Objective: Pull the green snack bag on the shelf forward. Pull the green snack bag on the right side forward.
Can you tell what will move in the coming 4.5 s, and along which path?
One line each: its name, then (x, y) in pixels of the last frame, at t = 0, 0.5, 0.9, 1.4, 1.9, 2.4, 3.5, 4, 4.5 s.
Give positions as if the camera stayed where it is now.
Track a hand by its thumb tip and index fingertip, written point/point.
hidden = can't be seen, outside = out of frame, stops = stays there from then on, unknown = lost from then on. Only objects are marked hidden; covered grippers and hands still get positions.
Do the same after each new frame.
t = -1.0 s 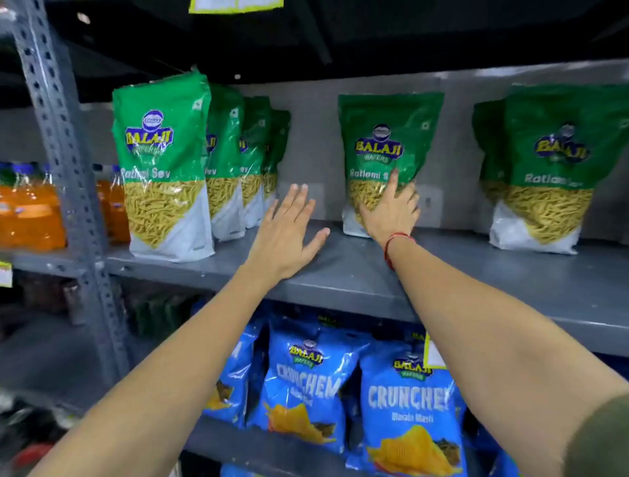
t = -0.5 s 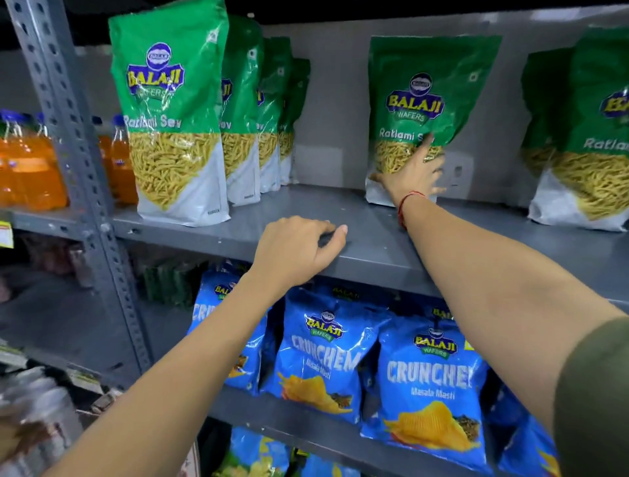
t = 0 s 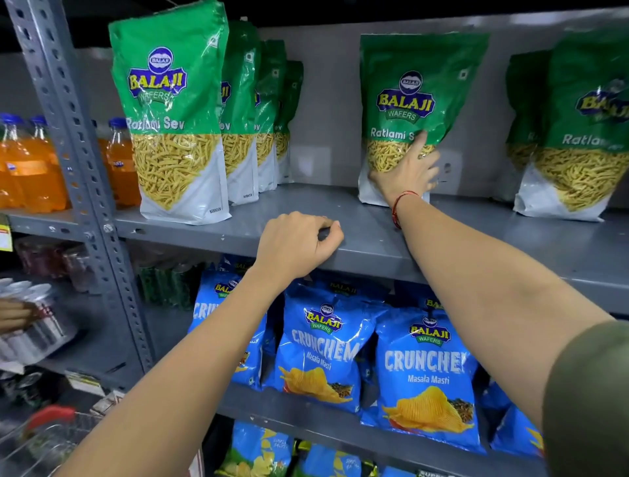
green Balaji Ratlami Sev bag: (410, 118) (410, 116) (405, 112) (408, 110) (401, 111) (394, 111) stops
green Balaji Ratlami Sev bag: (584, 128) (584, 128) (584, 128) (584, 128) (584, 128) (584, 128) (585, 126) (612, 122) outside
left hand: (334, 223)/(328, 232) (316, 225)/(311, 235) (311, 228)/(310, 237) (311, 225)/(316, 222) (310, 225)/(314, 220) (540, 238)/(518, 219) (623, 260)/(567, 270) outside/(569, 271) (612, 261)/(567, 270)
right hand: (369, 167)/(425, 134) (359, 172)/(432, 132) (350, 185)/(431, 132) (349, 189)/(435, 133) (363, 192)/(449, 130) (570, 160)/outside (553, 183)/(628, 145) (577, 191)/outside outside

